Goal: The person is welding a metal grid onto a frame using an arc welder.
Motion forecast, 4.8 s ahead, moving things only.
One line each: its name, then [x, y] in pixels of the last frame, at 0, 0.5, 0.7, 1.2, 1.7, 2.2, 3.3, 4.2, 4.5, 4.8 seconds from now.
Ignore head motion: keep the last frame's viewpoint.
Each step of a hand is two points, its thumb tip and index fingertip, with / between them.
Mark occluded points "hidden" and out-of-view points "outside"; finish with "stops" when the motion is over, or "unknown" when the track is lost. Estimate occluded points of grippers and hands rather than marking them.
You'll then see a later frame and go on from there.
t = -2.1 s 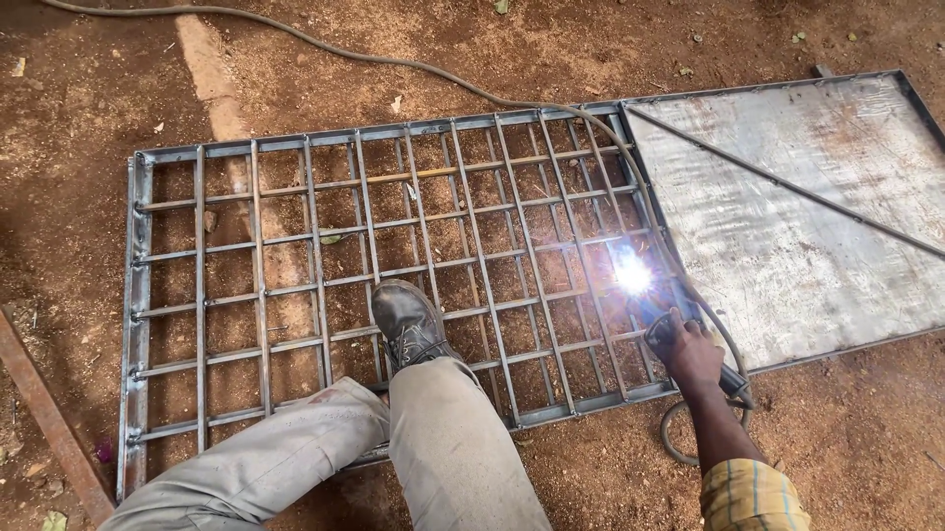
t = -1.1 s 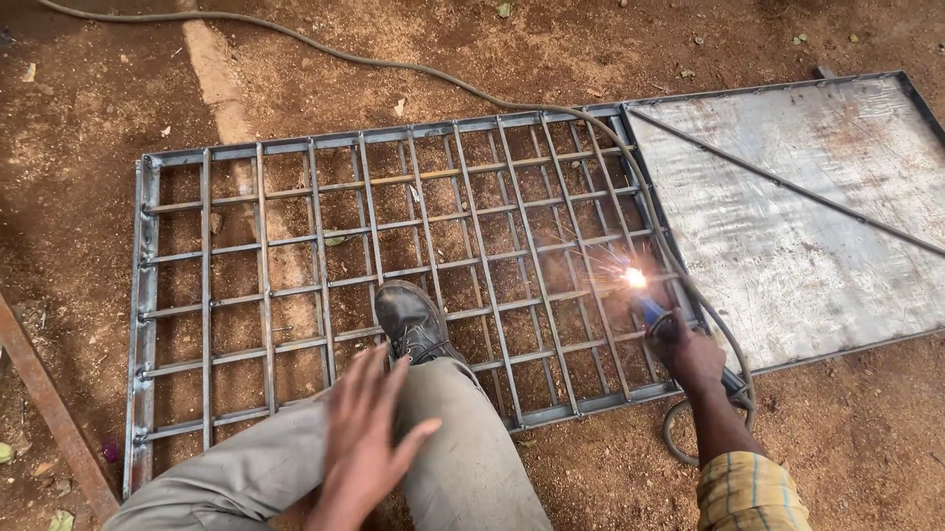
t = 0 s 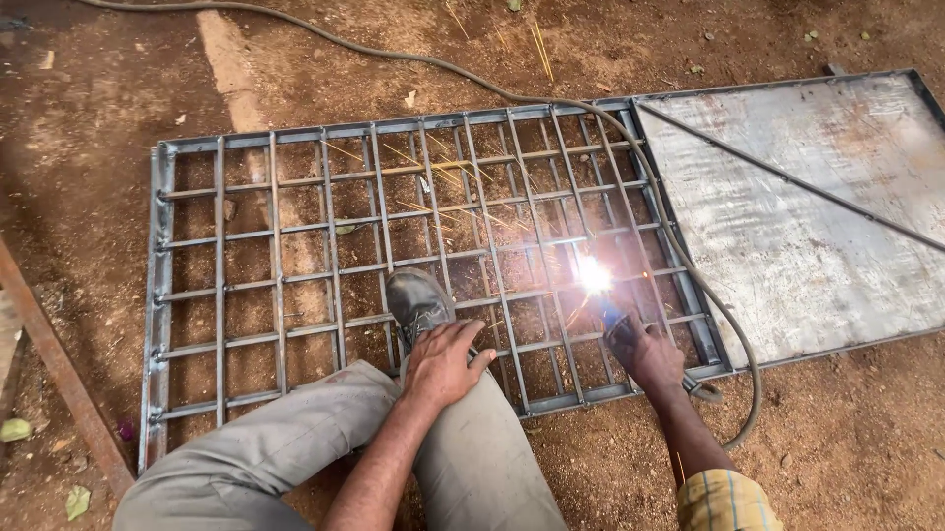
black and blue electrode holder: [623, 336] [621, 334] [622, 329] [617, 318] [645, 345] [568, 358] [572, 339] [570, 331] [569, 317] [517, 335]
left hand: [490, 359]/[473, 325] [510, 314]/[492, 267] [505, 313]/[492, 262] [496, 304]/[484, 254] [507, 309]/[505, 245] [496, 294]/[499, 233] [498, 295]/[491, 240] [491, 298]/[495, 243] [493, 289]/[503, 237] [493, 298]/[497, 243]
right hand: [612, 347]/[632, 309] [605, 344]/[624, 314] [603, 339]/[627, 308] [616, 338]/[629, 301] [649, 369]/[648, 316] [572, 369]/[570, 328] [562, 348]/[581, 326] [574, 346]/[584, 309] [570, 341]/[578, 307] [531, 360]/[539, 313]

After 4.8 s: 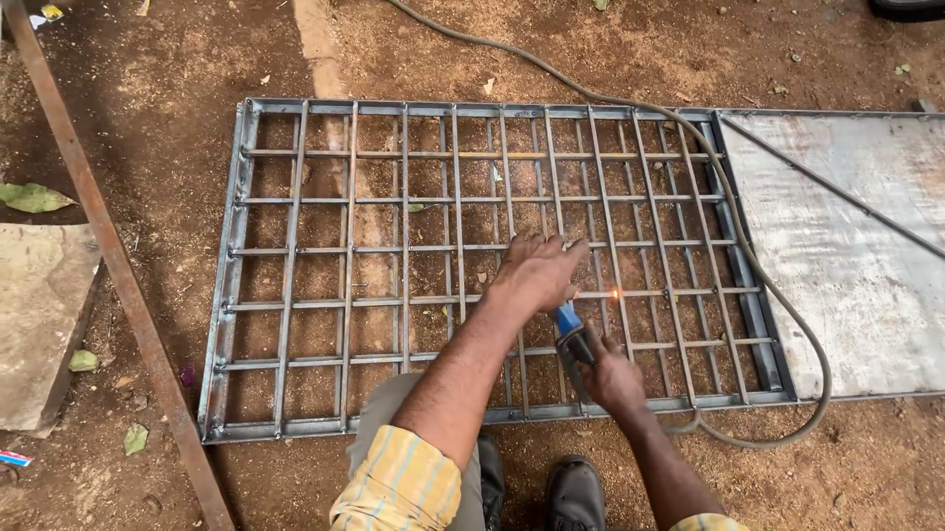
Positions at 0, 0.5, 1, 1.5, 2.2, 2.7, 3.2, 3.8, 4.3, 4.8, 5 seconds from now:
black and blue electrode holder: [576, 339] [573, 340] [574, 340] [576, 341] [552, 338] [534, 346] [534, 347] [530, 339] [531, 344] [496, 364] [497, 358]
left hand: [574, 300]/[582, 244] [570, 295]/[576, 248] [571, 293]/[577, 248] [570, 294]/[573, 249] [568, 289]/[570, 247] [564, 285]/[568, 237] [561, 282]/[566, 238] [546, 285]/[543, 245] [518, 288]/[519, 234] [515, 259]/[513, 216] [510, 269]/[502, 220]
right hand: [588, 367]/[601, 320] [579, 369]/[588, 325] [580, 366]/[593, 323] [582, 367]/[594, 324] [563, 361]/[576, 318] [533, 370]/[542, 325] [532, 368]/[544, 324] [536, 366]/[543, 323] [531, 353]/[540, 314] [493, 369]/[495, 331] [474, 369]/[477, 341]

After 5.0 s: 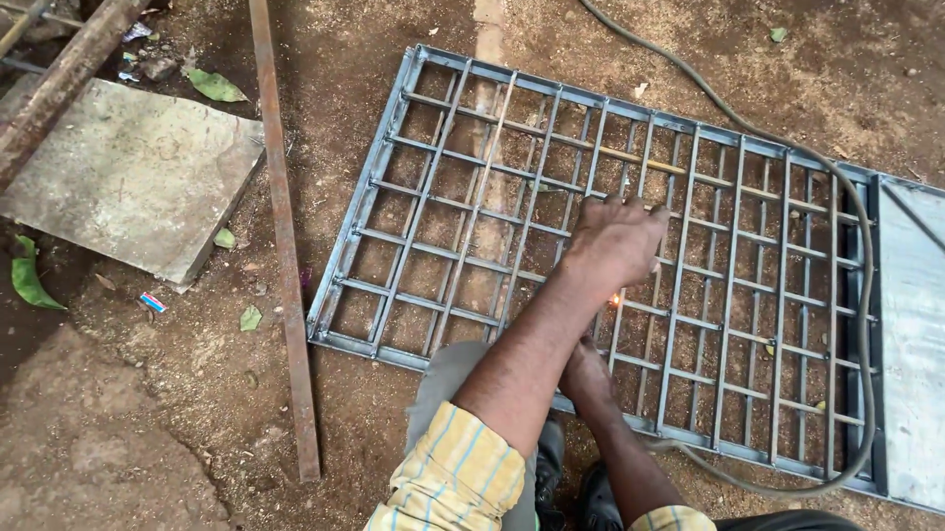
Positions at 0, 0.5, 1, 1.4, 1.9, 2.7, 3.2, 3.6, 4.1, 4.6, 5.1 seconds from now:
black and blue electrode holder: [579, 354] [586, 342] [593, 331] [583, 347] [572, 367] [584, 354] [657, 393] [650, 403] [580, 423] [571, 417] [561, 422]
left hand: [644, 269]/[650, 219] [643, 269]/[648, 216] [648, 271]/[653, 220] [637, 266]/[649, 222] [643, 275]/[649, 220] [632, 255]/[639, 227] [677, 389]/[631, 375] [662, 406]/[647, 398] [605, 269]/[596, 227] [615, 291]/[593, 244] [613, 309]/[596, 274]
right hand: [554, 356]/[565, 330] [552, 353]/[565, 336] [553, 349]/[566, 326] [551, 349]/[563, 329] [548, 349]/[568, 331] [575, 355]/[599, 319] [667, 399]/[639, 375] [686, 409]/[648, 391] [585, 420]/[582, 404] [570, 407]/[567, 396] [565, 404]/[573, 394]

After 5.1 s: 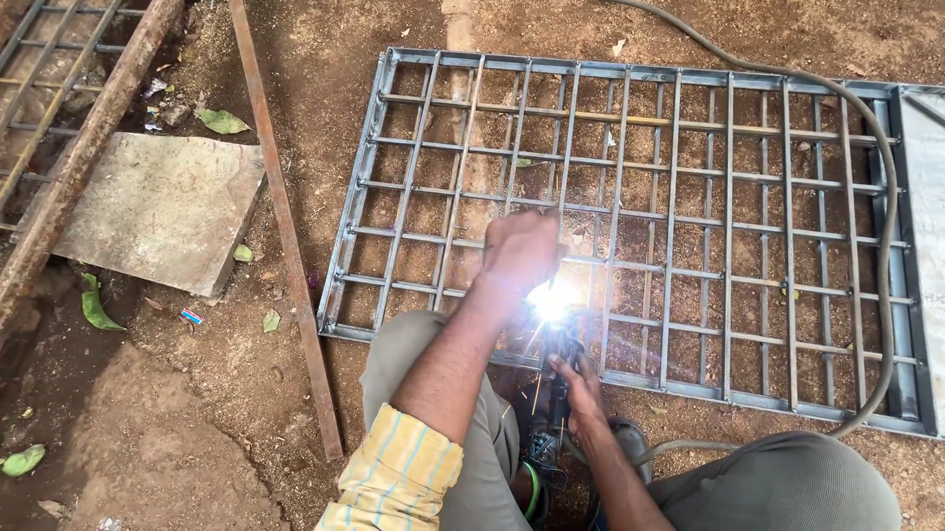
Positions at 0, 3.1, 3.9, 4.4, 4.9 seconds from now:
black and blue electrode holder: [557, 376] [582, 379] [587, 385] [595, 379] [588, 390]
long welding electrode rod: hidden hidden [460, 250] [440, 226] [442, 165]
right hand: [555, 356]/[571, 350] [596, 386]/[570, 366] [586, 413]/[565, 393] [585, 404]/[587, 380] [601, 414]/[587, 361]

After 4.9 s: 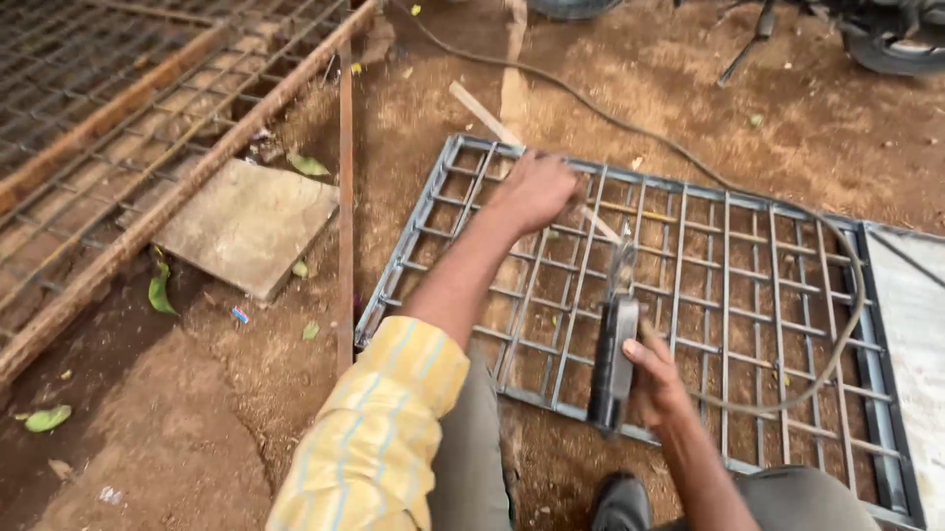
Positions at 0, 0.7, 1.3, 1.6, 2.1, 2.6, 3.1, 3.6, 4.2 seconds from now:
black and blue electrode holder: [616, 339] [591, 313] [562, 270] stops
long welding electrode rod: [534, 162] [565, 215] [549, 195] stops
left hand: [572, 212]/[570, 215] [509, 175]/[513, 159] [474, 214]/[478, 198] [490, 213]/[490, 198] [497, 215]/[491, 200] [499, 219]/[489, 208] [495, 220]/[484, 214] [493, 219]/[484, 213] [492, 222]/[485, 205]
right hand: [628, 344]/[614, 328] [593, 298]/[587, 301] [558, 251]/[560, 259] [560, 253]/[556, 262] [549, 261]/[554, 263] stops

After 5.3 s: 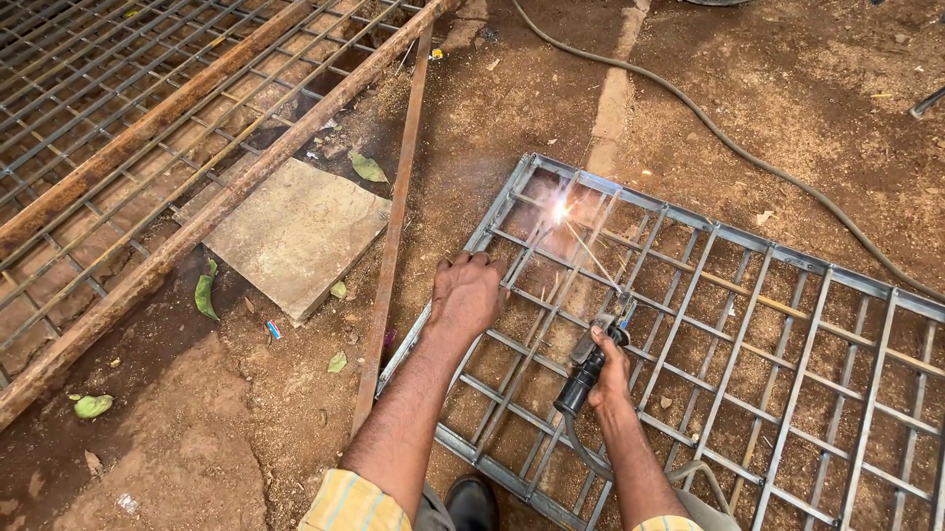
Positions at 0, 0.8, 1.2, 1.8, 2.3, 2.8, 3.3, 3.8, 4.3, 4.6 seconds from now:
black and blue electrode holder: [595, 354] [615, 377] [614, 375] [615, 375] [615, 375] [613, 376] [618, 378] [645, 387] stops
long welding electrode rod: [592, 254] [628, 272] [628, 275] [628, 274] [627, 273] [625, 273] [635, 274] [667, 282] stops
left hand: [498, 296]/[493, 276] [503, 293]/[504, 264] [506, 294]/[495, 272] [507, 294]/[491, 273] [503, 291]/[494, 272] [507, 293]/[495, 273] [512, 292]/[501, 272] [511, 288]/[504, 261] stops
right hand: [595, 331]/[590, 336] [614, 358]/[618, 359] [615, 354]/[619, 356] [616, 355]/[621, 357] [613, 353]/[619, 356] [616, 353]/[613, 353] [621, 358]/[623, 355] [646, 369]/[647, 369] stops

